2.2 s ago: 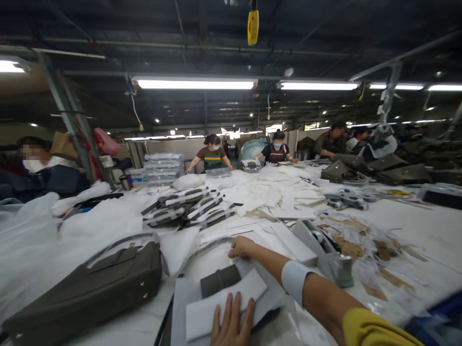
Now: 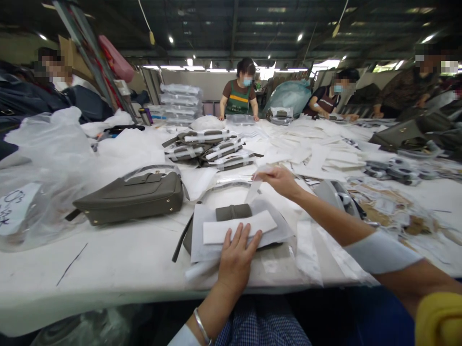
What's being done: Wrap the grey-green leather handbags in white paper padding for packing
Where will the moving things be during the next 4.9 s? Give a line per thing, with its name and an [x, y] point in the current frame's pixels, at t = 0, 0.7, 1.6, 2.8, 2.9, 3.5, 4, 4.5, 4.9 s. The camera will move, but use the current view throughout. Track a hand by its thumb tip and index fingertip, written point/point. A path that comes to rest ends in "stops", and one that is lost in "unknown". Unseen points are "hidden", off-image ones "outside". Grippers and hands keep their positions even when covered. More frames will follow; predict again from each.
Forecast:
translucent white paper strip: [253, 190] [267, 227] [263, 219] [268, 223] [270, 222] [271, 231] [271, 228] [269, 226] [274, 233]
left hand: [246, 246]/[260, 232] [247, 247]/[263, 232] [249, 248]/[263, 233] [265, 247]/[266, 233] [261, 246]/[267, 233] stops
right hand: [257, 176]/[253, 179] [276, 263]/[263, 246] [249, 216]/[248, 215] [271, 242]/[258, 227] [271, 241]/[259, 227] [273, 267]/[268, 258] [275, 257]/[266, 255] [276, 253]/[268, 250] [284, 271]/[273, 271]

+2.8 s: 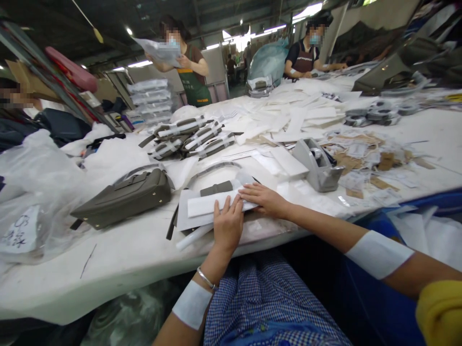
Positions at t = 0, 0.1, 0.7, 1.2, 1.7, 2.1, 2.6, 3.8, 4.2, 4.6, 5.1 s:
piece of clear tape: hidden hidden hidden hidden hidden hidden hidden hidden hidden [325, 157] [343, 166]
right hand: [252, 207]/[238, 197] [252, 206]/[238, 196] [255, 226]/[251, 220] [254, 218]/[248, 218] [256, 215]/[249, 214] [262, 226]/[252, 228] [256, 211]/[248, 214] [241, 196]/[242, 195] [296, 165]/[294, 164] [318, 152]/[319, 158] [348, 156]/[345, 162]

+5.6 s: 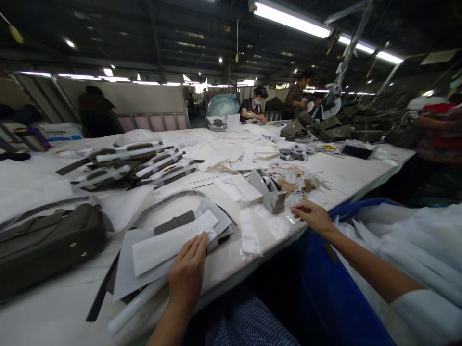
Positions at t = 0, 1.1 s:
piece of clear tape: [294, 215] [206, 233]
right hand: [290, 209]/[291, 210] [209, 243]/[210, 238]

